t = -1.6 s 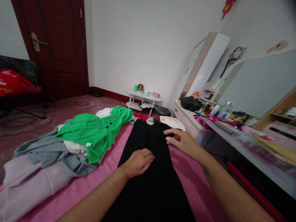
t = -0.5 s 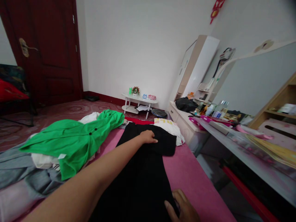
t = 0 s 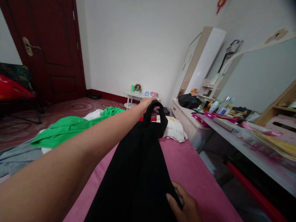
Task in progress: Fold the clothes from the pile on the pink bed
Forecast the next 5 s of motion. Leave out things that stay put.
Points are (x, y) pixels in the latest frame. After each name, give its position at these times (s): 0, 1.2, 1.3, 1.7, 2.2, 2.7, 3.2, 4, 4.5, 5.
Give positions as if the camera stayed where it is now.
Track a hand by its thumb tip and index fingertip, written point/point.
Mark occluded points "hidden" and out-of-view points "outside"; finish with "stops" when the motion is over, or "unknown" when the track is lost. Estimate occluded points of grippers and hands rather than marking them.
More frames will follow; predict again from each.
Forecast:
black garment with white trim: (139, 166) (130, 166) (130, 165) (129, 165) (130, 165) (128, 161) (130, 158) (124, 166) (130, 178) (128, 185)
right hand: (168, 193)/(165, 183) (137, 193)/(132, 190) (144, 171)/(140, 167) (139, 166)/(138, 153) (142, 168)/(134, 169) (138, 169)/(132, 162) (139, 168)/(132, 162) (146, 159)/(145, 153) (145, 161)/(141, 155) (154, 180)/(142, 171)

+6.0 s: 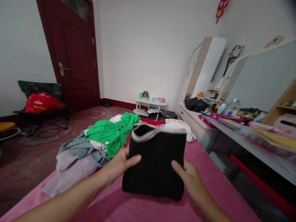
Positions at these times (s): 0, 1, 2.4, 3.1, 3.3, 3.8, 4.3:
black garment with white trim: (155, 163) (154, 163) (153, 136) (154, 141) (156, 139) (153, 135) (165, 131)
left hand: (143, 160)/(146, 154) (154, 133)/(153, 125) (142, 140)/(145, 139) (144, 143)/(139, 136) (150, 146)/(152, 139) (145, 142)/(145, 138) (144, 141)/(145, 139)
right hand: (171, 162)/(165, 159) (163, 124)/(170, 113) (168, 142)/(164, 138) unknown

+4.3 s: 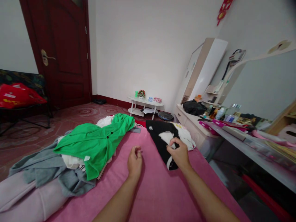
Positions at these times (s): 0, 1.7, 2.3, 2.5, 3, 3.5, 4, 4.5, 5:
black garment with white trim: (164, 141) (180, 134) stops
green buttoned shirt: (97, 140) (97, 140) (102, 138) (102, 139) (104, 141) (149, 185) (151, 185) (139, 192) (154, 192)
left hand: (139, 152)/(140, 148) (149, 184)/(154, 185) (92, 133)/(88, 128) (93, 133)/(91, 128) (109, 128)/(107, 127) (164, 183)/(162, 166) (156, 179)/(156, 163) (136, 186)/(147, 170) (142, 155)/(145, 148)
right hand: (170, 146)/(171, 147) (156, 162)/(160, 154) (156, 162)/(160, 154) unknown

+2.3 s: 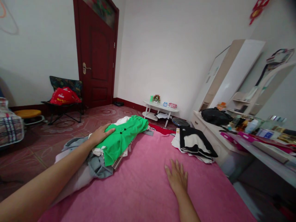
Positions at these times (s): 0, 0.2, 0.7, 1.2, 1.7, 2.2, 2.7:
green buttoned shirt: (120, 136) (120, 136) (122, 137) (159, 186) (161, 189) (149, 192) (163, 194)
left hand: (113, 129)/(111, 125) (114, 130)/(113, 126) (128, 127)/(126, 125) (175, 188)/(174, 171) (166, 183)/(167, 168) (146, 185)/(158, 172) (154, 156)/(157, 150)

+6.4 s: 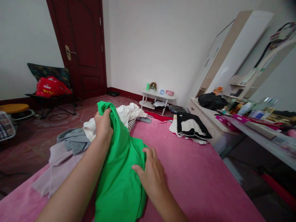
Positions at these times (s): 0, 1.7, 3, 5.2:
green buttoned shirt: (121, 166) (160, 147) (159, 144) hidden
left hand: (111, 109)/(108, 110) (147, 134)/(146, 137) (145, 162)/(144, 145) unknown
right hand: (135, 168)/(142, 154) (177, 154)/(182, 165) (161, 176)/(159, 163) unknown

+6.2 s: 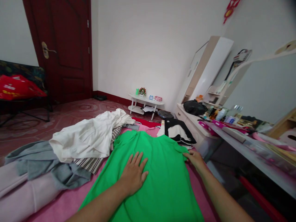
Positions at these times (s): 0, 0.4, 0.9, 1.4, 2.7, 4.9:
green buttoned shirt: (150, 178) (149, 176) (145, 177) (143, 175) (149, 175) (149, 174)
right hand: (184, 154)/(187, 156) (176, 143)/(176, 140) (151, 148)/(152, 142) (152, 148)/(153, 143) (174, 135)/(174, 137) (116, 145)/(119, 133)

